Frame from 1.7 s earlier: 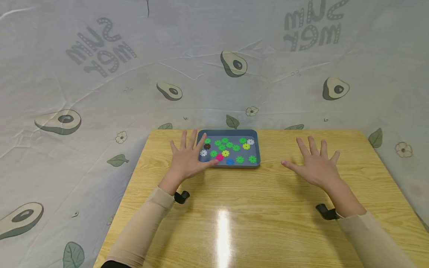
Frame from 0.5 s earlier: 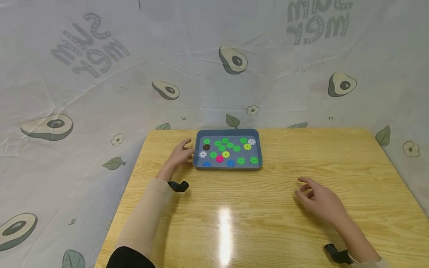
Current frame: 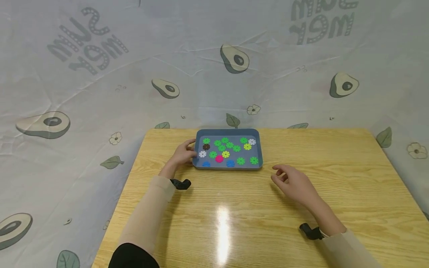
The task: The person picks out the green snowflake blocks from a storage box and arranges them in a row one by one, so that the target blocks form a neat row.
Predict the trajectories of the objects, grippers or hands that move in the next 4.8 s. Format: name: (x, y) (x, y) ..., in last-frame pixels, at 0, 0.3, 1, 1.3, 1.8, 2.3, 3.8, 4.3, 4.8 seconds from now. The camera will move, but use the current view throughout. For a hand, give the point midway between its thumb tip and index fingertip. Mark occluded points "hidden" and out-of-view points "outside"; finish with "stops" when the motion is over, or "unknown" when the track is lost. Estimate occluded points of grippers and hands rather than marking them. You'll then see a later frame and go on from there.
blue-gray plastic tray: (228, 150) (228, 150) (228, 151) (228, 151) (229, 154) (230, 164) (229, 178) stops
green snowflake block: (241, 161) (241, 161) (241, 161) (242, 162) (245, 158) (267, 156) (276, 164) stops
left hand: (200, 147) (201, 147) (201, 149) (201, 150) (201, 153) (200, 162) (198, 175) stops
right hand: (276, 173) (259, 159) (246, 162) (247, 163) (251, 157) (273, 154) (283, 162) (268, 158) (248, 168)

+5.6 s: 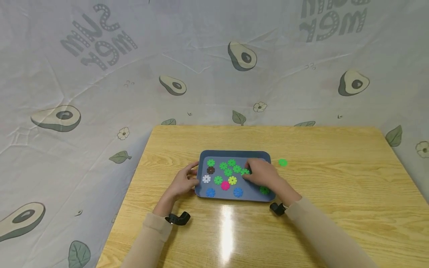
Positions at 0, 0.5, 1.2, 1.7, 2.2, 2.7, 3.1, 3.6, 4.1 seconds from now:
green snowflake block: (245, 173) (245, 169) (266, 152) (290, 154) (292, 164) stops
right hand: (248, 173) (250, 168) (271, 150) (294, 152) (297, 161) (298, 162) (296, 160) (280, 157) (251, 162)

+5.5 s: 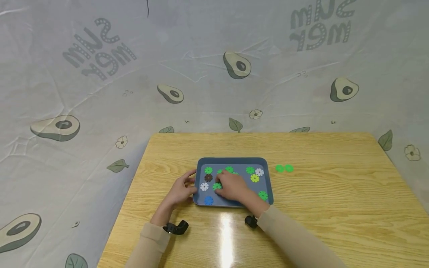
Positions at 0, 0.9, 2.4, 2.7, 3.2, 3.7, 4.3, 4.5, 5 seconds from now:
green snowflake block: (217, 187) (222, 175) (294, 161) (298, 166) stops
right hand: (220, 188) (226, 177) (298, 158) (302, 162) (304, 166) (303, 165) (284, 159) (274, 159) (249, 162)

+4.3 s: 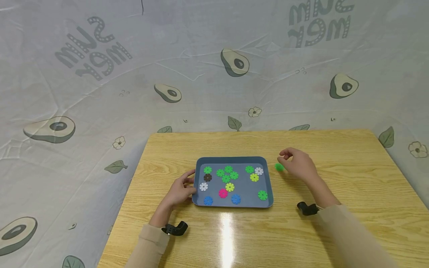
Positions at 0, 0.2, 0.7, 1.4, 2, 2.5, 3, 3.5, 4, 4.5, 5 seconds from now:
green snowflake block: (226, 179) (226, 179) (226, 179) (226, 179) (226, 178) (226, 179) (229, 169) (253, 152) (286, 147) (304, 157) (310, 164)
right hand: (283, 158) (273, 157) (249, 161) (230, 172) (232, 180) (231, 179) (233, 166) (257, 149) (290, 144) (310, 153) (315, 161)

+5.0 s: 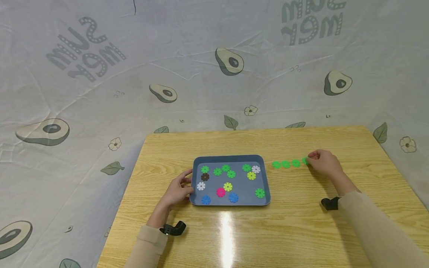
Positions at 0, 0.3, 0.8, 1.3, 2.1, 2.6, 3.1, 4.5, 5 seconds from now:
green snowflake block: (231, 174) (231, 174) (231, 174) (231, 174) (231, 174) (231, 174) (231, 174) (237, 164) (261, 151)
right hand: (311, 158) (311, 160) (307, 154) (285, 146) (244, 151) (235, 161) (235, 172) (241, 162) (265, 148)

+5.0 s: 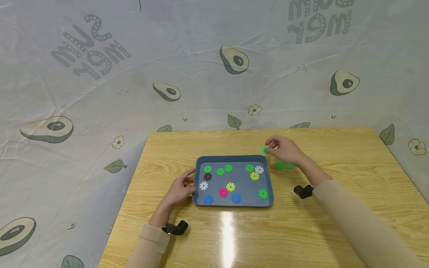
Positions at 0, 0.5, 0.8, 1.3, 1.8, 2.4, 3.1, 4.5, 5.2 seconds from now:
green snowflake block: (265, 150) (297, 146) (312, 151) (320, 160) (320, 162) (320, 162) hidden (320, 161) (320, 161)
right hand: (269, 148) (300, 144) (317, 148) (325, 157) (326, 160) (325, 159) (296, 153) (231, 162) (222, 169)

